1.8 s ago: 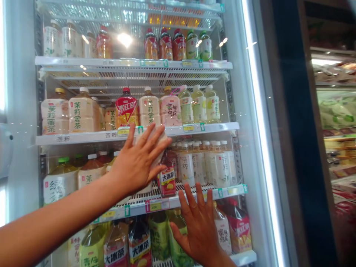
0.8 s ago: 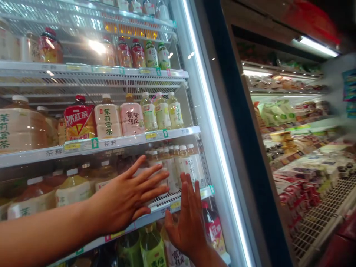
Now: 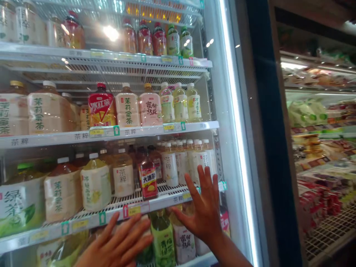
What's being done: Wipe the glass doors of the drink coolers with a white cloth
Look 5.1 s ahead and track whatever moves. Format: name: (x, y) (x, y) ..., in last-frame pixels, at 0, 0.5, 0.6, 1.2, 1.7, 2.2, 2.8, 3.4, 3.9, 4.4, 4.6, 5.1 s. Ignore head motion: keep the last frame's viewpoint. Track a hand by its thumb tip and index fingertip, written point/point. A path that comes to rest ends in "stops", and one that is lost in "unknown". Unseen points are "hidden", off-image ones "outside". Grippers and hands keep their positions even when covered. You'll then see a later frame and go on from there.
white cloth: (138, 228) (70, 255) (46, 200) (26, 215) (60, 240) outside (86, 252) (24, 255) outside outside outside (70, 256)
left hand: (140, 249)/(154, 226) (97, 252)/(95, 226) (73, 220)/(64, 194) (57, 229)/(38, 203) (88, 244)/(79, 217) outside/(113, 254) outside/(100, 248) outside/(44, 244) outside outside outside outside/(77, 255)
right hand: (174, 203)/(189, 176) (119, 232)/(124, 207) (122, 231)/(124, 207) (122, 230)/(121, 210) (122, 230)/(121, 209) (122, 231)/(124, 207) (124, 231)/(125, 209) (130, 260)/(129, 240) (128, 260)/(128, 242) unknown

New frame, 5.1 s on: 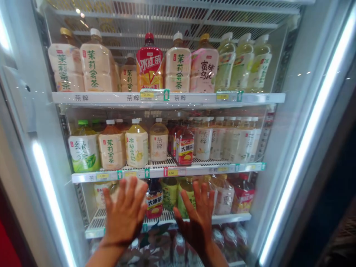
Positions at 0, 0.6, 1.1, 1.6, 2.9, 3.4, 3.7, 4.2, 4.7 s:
white cloth: (133, 192) (173, 211) (187, 209) (207, 207) (250, 185) (254, 170) (247, 149) (199, 131) (143, 125)
left hand: (142, 207)/(143, 192) (175, 219)/(189, 206) (182, 214)/(197, 202) (184, 212)/(208, 203) (177, 201)/(184, 183) (177, 202)/(183, 184) unknown
right hand: (178, 204)/(185, 193) (201, 198)/(211, 185) (211, 201)/(215, 185) unknown

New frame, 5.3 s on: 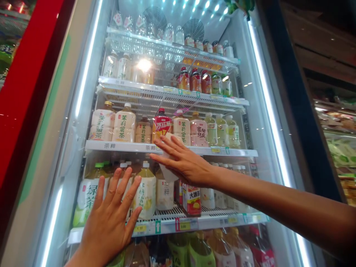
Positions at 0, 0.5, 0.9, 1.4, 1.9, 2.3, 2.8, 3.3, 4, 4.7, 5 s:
white cloth: (170, 156) (179, 152) (171, 167) (163, 160) (218, 141) (229, 145) (191, 138) (170, 93) (135, 105) (181, 114) (213, 126)
left hand: (142, 207)/(141, 178) (143, 208)/(142, 179) (143, 209)/(143, 180) (143, 209)/(141, 178) (178, 192)/(177, 161) (202, 171)/(206, 141) (173, 149)/(179, 120) (138, 139)/(137, 111) (113, 140)/(107, 110) (162, 144)/(161, 116) (188, 145)/(190, 118)
right hand: (166, 163)/(155, 148) (178, 161)/(171, 148) (171, 202)/(164, 160) (166, 199)/(156, 156) (203, 170)/(209, 136) (220, 167)/(227, 133) (193, 160)/(185, 124) (153, 129)/(152, 97) (129, 133)/(123, 100) (172, 141)/(169, 110) (208, 147)/(211, 116)

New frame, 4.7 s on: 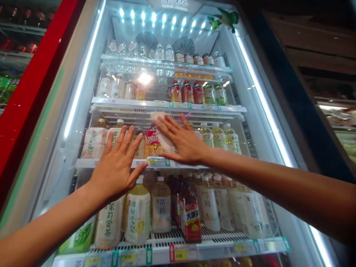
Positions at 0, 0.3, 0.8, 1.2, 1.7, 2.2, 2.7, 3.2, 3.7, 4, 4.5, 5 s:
white cloth: (165, 131) (201, 141) (237, 127) (221, 142) (171, 252) (182, 234) outside outside (228, 240) (248, 244) (256, 228) outside
left hand: (145, 163)/(143, 135) (174, 163)/(173, 135) (194, 165)/(193, 138) (175, 183)/(175, 154) outside/(151, 227) outside/(148, 261) outside outside outside/(197, 266) outside/(215, 252) outside/(209, 249) outside/(143, 246)
right hand: (157, 159)/(153, 127) (198, 164)/(197, 130) (215, 150)/(222, 120) (200, 177)/(206, 142) outside/(166, 230) outside/(169, 244) outside outside/(186, 264) outside/(225, 249) outside/(246, 248) (231, 266)/(250, 233) outside/(166, 258)

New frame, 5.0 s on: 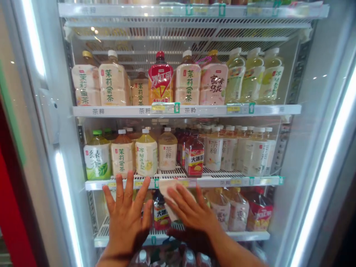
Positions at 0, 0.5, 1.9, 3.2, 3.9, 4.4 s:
white cloth: (173, 197) (139, 176) (200, 162) outside (232, 116) (165, 91)
left hand: (148, 197)/(149, 178) (116, 199)/(108, 180) (185, 172)/(189, 144) (269, 172)/(295, 142) (194, 161)/(203, 133) (138, 161)/(135, 134)
right hand: (169, 217)/(169, 185) (139, 209)/(128, 176) (200, 183)/(187, 146) (275, 146)/(330, 106) (204, 154)/(214, 107) (162, 150)/(154, 98)

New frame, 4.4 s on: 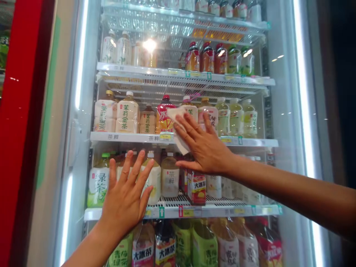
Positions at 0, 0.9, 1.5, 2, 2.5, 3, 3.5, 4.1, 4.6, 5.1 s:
white cloth: (180, 128) (139, 185) (195, 183) (198, 245) (195, 249) (197, 212) (219, 236) (255, 226) (278, 217) (241, 231)
left hand: (153, 186)/(154, 161) (125, 195)/(122, 167) (159, 233)/(157, 205) (171, 255)/(171, 234) (165, 253)/(172, 236) (164, 251)/(172, 238) (178, 256)/(192, 238) (210, 249)/(224, 233) (211, 247)/(223, 231) (187, 251)/(195, 233)
right hand: (176, 176)/(172, 133) (148, 207)/(124, 170) (177, 234)/(184, 192) (178, 257)/(194, 229) outside/(188, 235) (176, 262)/(191, 221) (199, 266)/(216, 233) (234, 245)/(252, 223) (255, 242)/(277, 223) (222, 247)/(236, 225)

